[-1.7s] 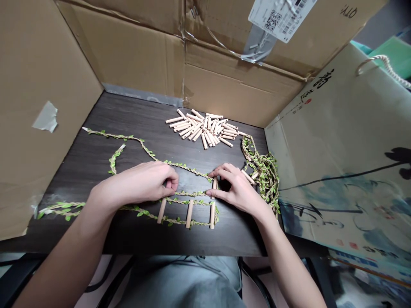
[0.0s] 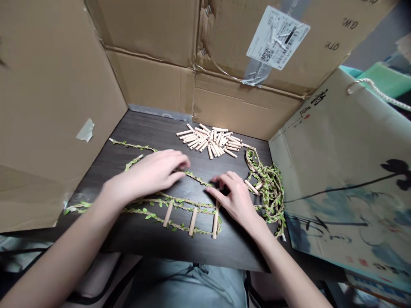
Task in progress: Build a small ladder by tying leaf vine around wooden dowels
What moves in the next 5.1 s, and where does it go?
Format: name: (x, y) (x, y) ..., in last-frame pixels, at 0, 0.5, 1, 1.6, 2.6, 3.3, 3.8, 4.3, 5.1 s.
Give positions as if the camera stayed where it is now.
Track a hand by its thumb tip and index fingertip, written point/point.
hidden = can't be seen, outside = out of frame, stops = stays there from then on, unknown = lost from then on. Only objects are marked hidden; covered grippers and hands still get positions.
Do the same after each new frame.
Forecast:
leaf vine with one wooden dowel: (198, 180) (201, 184) (202, 184) (201, 185) (201, 186) (200, 187) (201, 187) (201, 185) (209, 187)
left hand: (184, 173)/(185, 172) (198, 180)/(194, 183) (201, 183)/(193, 193) (201, 183)/(193, 194) (202, 184)/(192, 194) (200, 186)/(191, 195) (202, 184)/(194, 194) (200, 186)/(202, 183) (203, 207)/(203, 204)
right hand: (206, 189)/(211, 184) (199, 186)/(203, 185) (201, 186)/(202, 186) (202, 188)/(202, 187) (195, 189)/(199, 187) (199, 190)/(202, 191) (200, 189)/(202, 189) (211, 188)/(214, 182) (216, 200)/(218, 193)

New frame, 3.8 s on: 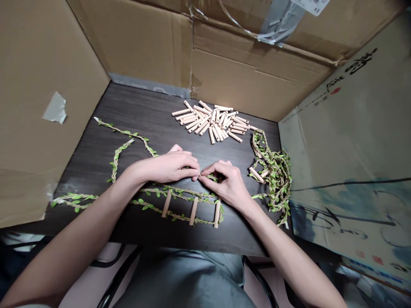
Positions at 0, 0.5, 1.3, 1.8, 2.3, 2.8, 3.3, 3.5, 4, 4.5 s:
leaf vine with one wooden dowel: (200, 175) (201, 174) (209, 176) (208, 177) (204, 174) (200, 173) (202, 171) (204, 173) stops
left hand: (201, 173)/(193, 183) (199, 175)/(202, 171) (203, 198)/(203, 194) (202, 195)/(203, 198) (200, 172)/(201, 171) (200, 172)/(196, 175) (206, 173)/(205, 174) stops
right hand: (199, 178)/(202, 178) (212, 178)/(215, 171) (218, 189)/(220, 182) (218, 189)/(220, 182) (217, 188)/(221, 181) (203, 177)/(205, 178) (207, 175)/(207, 176) (208, 175)/(209, 176) (209, 174)/(213, 177) (206, 177)/(211, 174)

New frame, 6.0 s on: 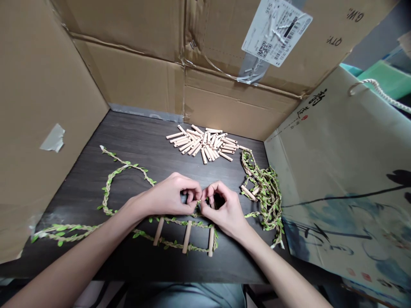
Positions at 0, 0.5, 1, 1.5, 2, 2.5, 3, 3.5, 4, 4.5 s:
left hand: (191, 202)/(198, 203) (191, 204)/(196, 205) (193, 206)/(193, 209) (195, 205)/(200, 207) (194, 203)/(200, 207) (195, 200)/(203, 204) (197, 199)/(202, 201) (194, 198)/(201, 201) (195, 198)/(202, 202) (196, 195)/(201, 200)
right hand: (204, 205)/(208, 200) (204, 205)/(204, 198) (206, 208)/(207, 203) (205, 207)/(209, 201) (206, 206)/(207, 195) (207, 205)/(209, 194) (207, 202)/(212, 195) (205, 200)/(210, 190) (206, 202)/(208, 193) (206, 199)/(216, 192)

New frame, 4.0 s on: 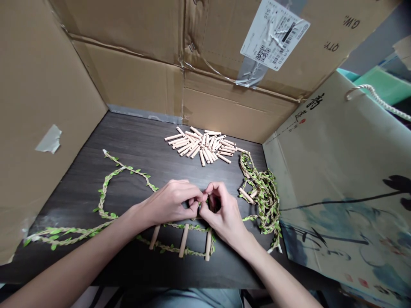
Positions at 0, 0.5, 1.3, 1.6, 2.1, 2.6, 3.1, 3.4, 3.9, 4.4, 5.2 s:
left hand: (192, 201)/(200, 204) (194, 198)/(199, 202) (192, 201)/(197, 207) (193, 204)/(199, 206) (191, 204)/(195, 209) (191, 204)/(196, 210) (192, 202)/(196, 207) (192, 201)/(196, 208) (200, 207)/(194, 205) (195, 200)/(180, 212) (194, 200)/(183, 209)
right hand: (203, 205)/(206, 195) (204, 201)/(214, 194) (201, 207)/(201, 195) (200, 206)/(204, 196) (200, 210)/(202, 196) (202, 210)/(202, 197) (203, 207)/(204, 195) (203, 208)/(206, 196) (208, 199)/(213, 196) (195, 202)/(194, 200) (195, 202)/(199, 203)

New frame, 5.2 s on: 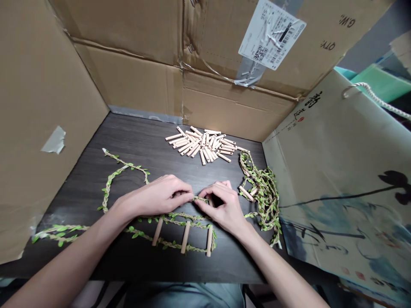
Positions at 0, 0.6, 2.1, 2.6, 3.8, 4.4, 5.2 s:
left hand: (194, 198)/(184, 207) (196, 199)/(186, 209) (195, 199)/(184, 207) (196, 198)/(190, 207) (192, 215)/(189, 221) (191, 217)/(191, 221) (193, 203)/(193, 208)
right hand: (195, 200)/(200, 202) (194, 201)/(198, 201) (196, 202)/(201, 205) (200, 205)/(202, 206) (214, 232)/(205, 224) (210, 242)/(206, 220) (210, 224)/(208, 211)

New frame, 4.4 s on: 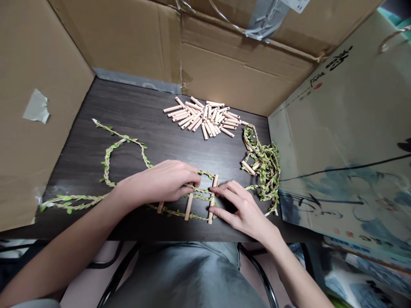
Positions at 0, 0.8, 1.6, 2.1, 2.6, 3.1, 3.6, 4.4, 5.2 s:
left hand: (192, 189)/(193, 192) (195, 175)/(194, 180) (198, 175)/(198, 172) (202, 175)/(200, 177) (197, 177)/(196, 177) (195, 202)/(200, 192) (198, 199)/(200, 184) (196, 167)/(195, 170) (197, 168)/(194, 169)
right hand: (211, 210)/(208, 191) (212, 194)/(210, 183) (204, 176)/(205, 179) (204, 176)/(205, 179) (215, 184)/(210, 181) (210, 215)/(210, 190) (208, 203)/(208, 181) (207, 169)/(206, 171) (206, 169)/(207, 171)

